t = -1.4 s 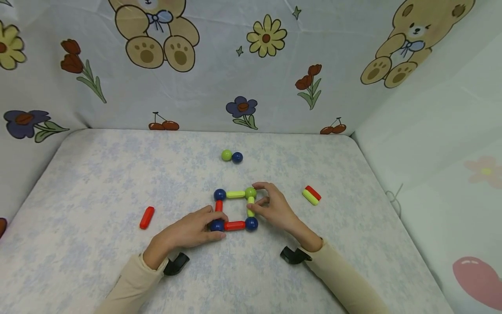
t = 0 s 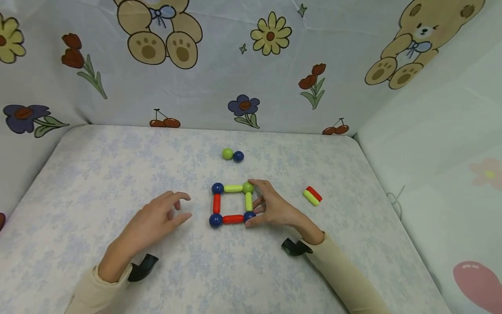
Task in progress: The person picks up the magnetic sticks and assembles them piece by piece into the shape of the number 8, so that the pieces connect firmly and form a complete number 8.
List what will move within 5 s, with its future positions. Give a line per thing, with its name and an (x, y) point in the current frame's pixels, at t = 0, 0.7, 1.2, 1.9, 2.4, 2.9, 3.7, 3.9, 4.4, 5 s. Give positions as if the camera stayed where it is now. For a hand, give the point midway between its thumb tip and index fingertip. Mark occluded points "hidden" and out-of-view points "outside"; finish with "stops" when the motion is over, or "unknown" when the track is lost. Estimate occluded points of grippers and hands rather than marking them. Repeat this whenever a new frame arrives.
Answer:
red magnetic stick: (147, 214) (147, 213) (172, 213) (203, 228) (210, 228) stops
left hand: (192, 209) (153, 214) (177, 215) (206, 228) (213, 228) (216, 228) (220, 222) stops

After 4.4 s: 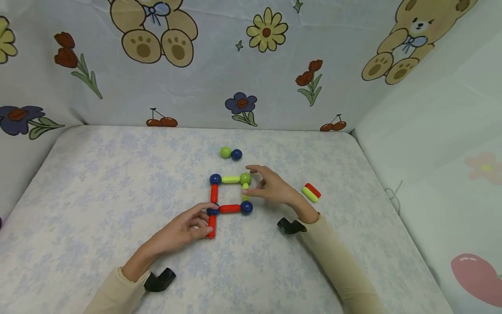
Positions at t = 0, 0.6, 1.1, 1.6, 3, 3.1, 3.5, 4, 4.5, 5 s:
blue magnetic ball: (236, 154) (236, 154) (239, 157) (248, 159) (232, 218) (230, 222) (219, 235) (216, 242) (211, 243) (211, 244)
right hand: (247, 180) (239, 154) (240, 157) (247, 158) (233, 222) (231, 226) (220, 241) (216, 247) (216, 246) (249, 218)

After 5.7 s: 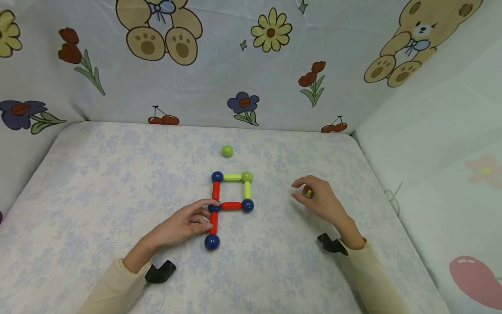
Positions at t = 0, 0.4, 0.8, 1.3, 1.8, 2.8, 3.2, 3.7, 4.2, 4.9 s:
lime green magnetic stick: (309, 194) (309, 192) (308, 193) (303, 198) (296, 200) (256, 219) (244, 225) (234, 234) (231, 239) (231, 240)
left hand: (217, 216) (218, 216) (218, 216) (218, 216) (218, 216) (219, 216) (219, 216) (218, 216) (218, 216) (223, 246)
right hand: (296, 193) (309, 191) (310, 195) (303, 198) (294, 201) (254, 222) (242, 229) (232, 238) (228, 243) (228, 244)

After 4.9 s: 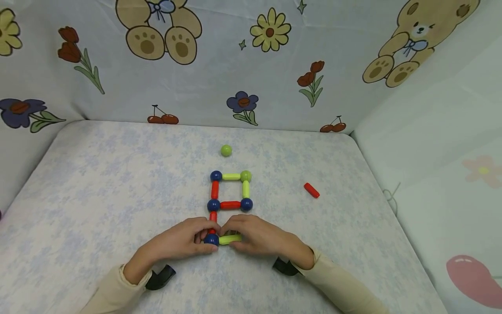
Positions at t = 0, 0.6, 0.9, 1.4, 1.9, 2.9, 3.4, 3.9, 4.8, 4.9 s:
lime green magnetic ball: (227, 151) (227, 151) (227, 151) (227, 151) (220, 151) (246, 157) (255, 187) (254, 223) (248, 233) (248, 234)
right hand: (227, 243) (233, 220) (236, 186) (235, 153) (223, 152) (243, 160) (256, 190) (253, 225) (251, 232) (258, 221)

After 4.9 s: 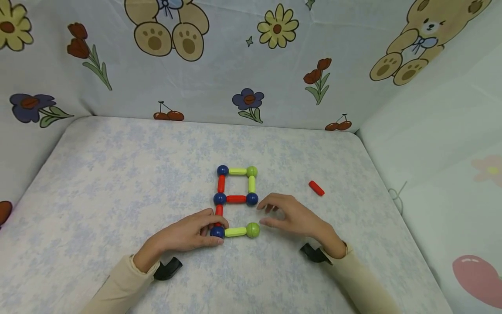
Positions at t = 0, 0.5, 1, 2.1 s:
red magnetic stick: (316, 188) (316, 188) (313, 189) (256, 210)
right hand: (263, 218) (306, 185) (311, 189) (257, 207)

